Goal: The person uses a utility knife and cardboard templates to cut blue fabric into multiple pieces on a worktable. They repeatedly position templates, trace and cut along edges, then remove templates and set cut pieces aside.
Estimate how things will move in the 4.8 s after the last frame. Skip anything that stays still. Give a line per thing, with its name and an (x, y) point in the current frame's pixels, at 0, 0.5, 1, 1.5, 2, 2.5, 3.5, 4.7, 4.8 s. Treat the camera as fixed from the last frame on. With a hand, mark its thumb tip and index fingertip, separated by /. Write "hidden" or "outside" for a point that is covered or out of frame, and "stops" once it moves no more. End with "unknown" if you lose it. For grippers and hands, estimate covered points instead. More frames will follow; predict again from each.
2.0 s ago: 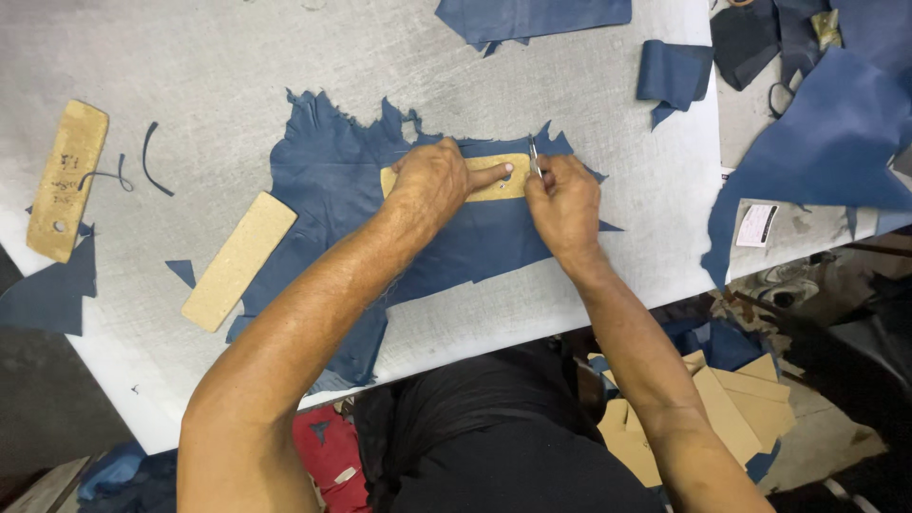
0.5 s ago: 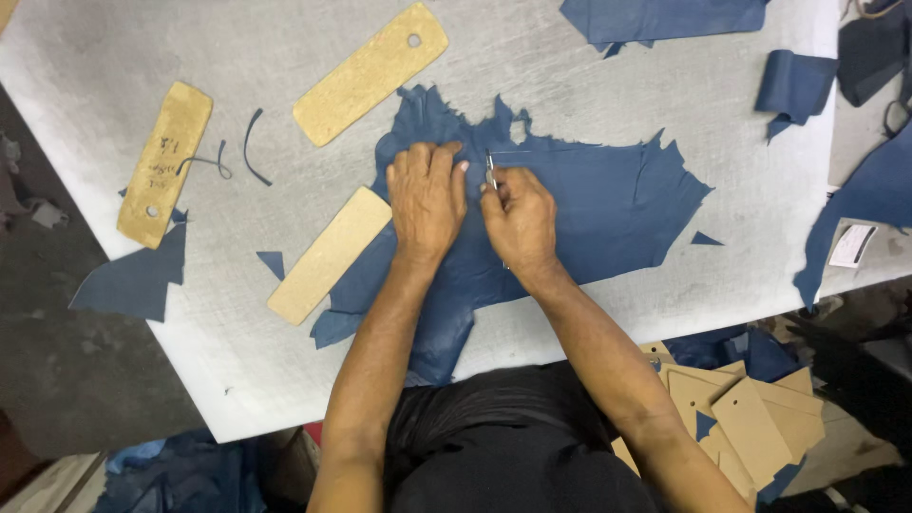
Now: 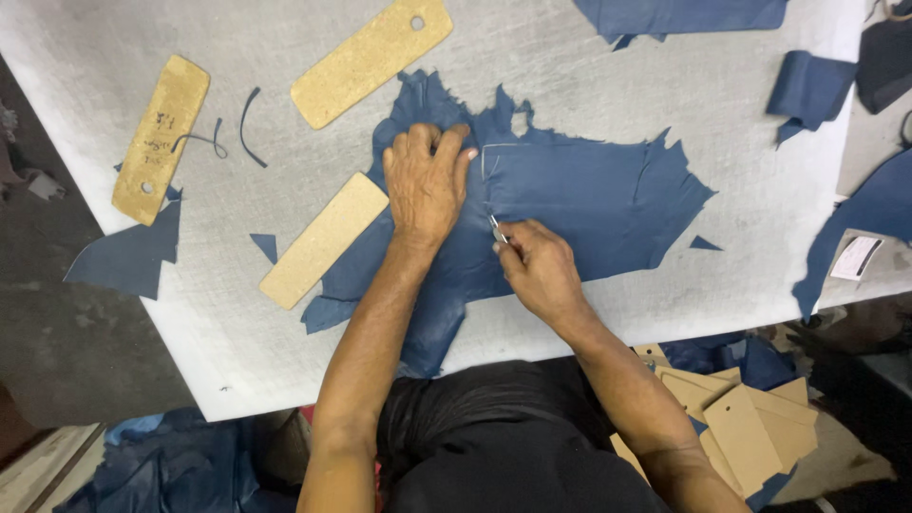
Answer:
silver utility knife: (497, 229) (859, 108) stops
large ragged blue fabric sheet: (477, 221) (480, 209) (458, 227) stops
blue fabric rectangle: hidden (544, 165) (556, 133) (568, 123) stops
blue fabric strip: hidden hidden hidden (517, 79) (503, 77) (518, 62) outside stops
blue fabric panel: hidden hidden hidden hidden hidden hidden outside (449, 176) (444, 190)
left hand: (473, 151)/(463, 128) (501, 145)/(486, 132) (521, 122)/(511, 114) (455, 92)/(454, 65) (434, 129)/(425, 104) (440, 96)/(440, 72) outside (421, 182)/(415, 163) (422, 206)/(415, 187)
right hand: (498, 253)/(499, 236) (638, 165)/(667, 134) (666, 42)/(678, 4) (551, 142)/(531, 119) (578, 49)/(593, 31) (608, 19)/(627, 15) outside outside (716, 10)/outside

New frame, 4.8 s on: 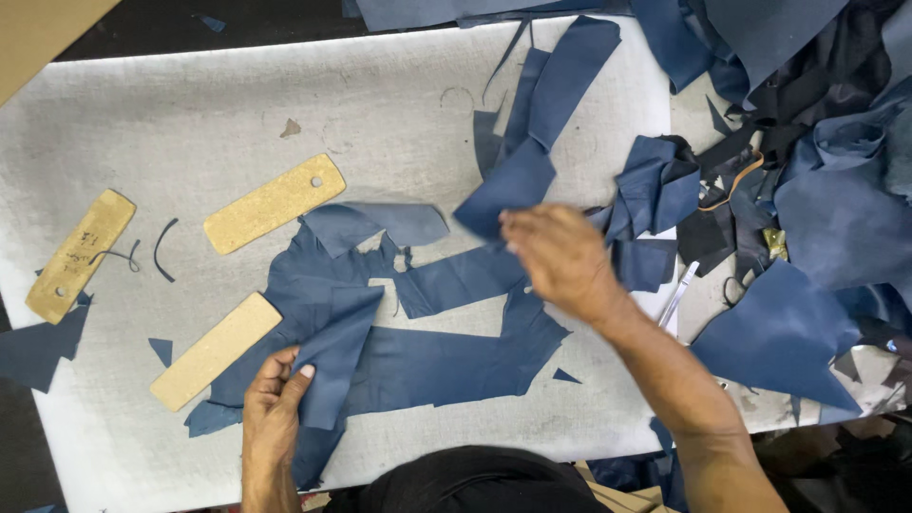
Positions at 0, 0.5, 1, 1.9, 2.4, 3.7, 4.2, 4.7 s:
blue fabric rectangle: (459, 281) (459, 281) (459, 281) (459, 281) (459, 281) (459, 281) (479, 293) (707, 73)
blue fabric strip: (378, 225) (378, 225) (378, 225) (378, 225) (378, 225) (378, 225) (425, 195) (602, 71)
blue fabric panel: (336, 353) (316, 354) (299, 365) (330, 366) (334, 348) (392, 154) (385, 32) (385, 32)
blue fabric panel: (506, 191) (441, 305) (425, 332) (366, 357) (359, 345) hidden hidden hidden
left hand: (312, 370)/(309, 351) (282, 399)/(277, 369) (301, 411)/(278, 389) (307, 388)/(289, 389) (322, 389)/(293, 385) (320, 174)/(298, 150) (413, 200)/(393, 175) (576, 73)/(556, 44)
right hand: (515, 244)/(509, 233) (467, 324)/(463, 308) (463, 309)/(469, 299) (374, 324)/(377, 297) (388, 330)/(391, 304) (473, 159)/(490, 123) (541, 278)/(557, 268) (775, 106)/(801, 92)

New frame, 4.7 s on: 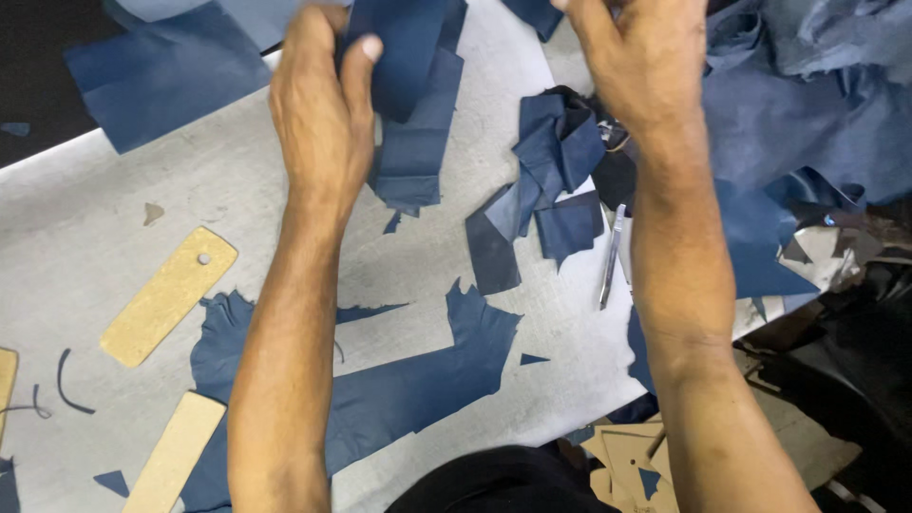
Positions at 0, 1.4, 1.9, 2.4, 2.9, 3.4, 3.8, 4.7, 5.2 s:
silver utility knife: (613, 256) (613, 256) (613, 256) (613, 256) (593, 277) (595, 315) (426, 373) (493, 405) (341, 441)
plain tan cardboard template: (174, 456) (174, 456) (188, 425) (417, 380) (417, 372) (423, 368) (415, 364) (418, 372) (435, 360)
small blue fabric triangle: (532, 359) (532, 359) (529, 386) hidden hidden hidden hidden hidden hidden
left hand: (373, 59)/(339, 37) (264, 477)/(245, 458) (204, 442)/(176, 423) (416, 401)/(423, 371) (472, 447)/(448, 392) (480, 429)/(445, 376) (483, 423)/(450, 366) (466, 397)/(470, 353) (422, 353)/(453, 345)
right hand: (579, 36)/(598, 16) (477, 283)/(491, 263) (535, 377)/(541, 365) (533, 418)/(534, 410) (613, 257)/(591, 239) (591, 284)/(585, 279) (456, 344)/(443, 334) (507, 392)/(503, 370) (367, 415)/(371, 403)

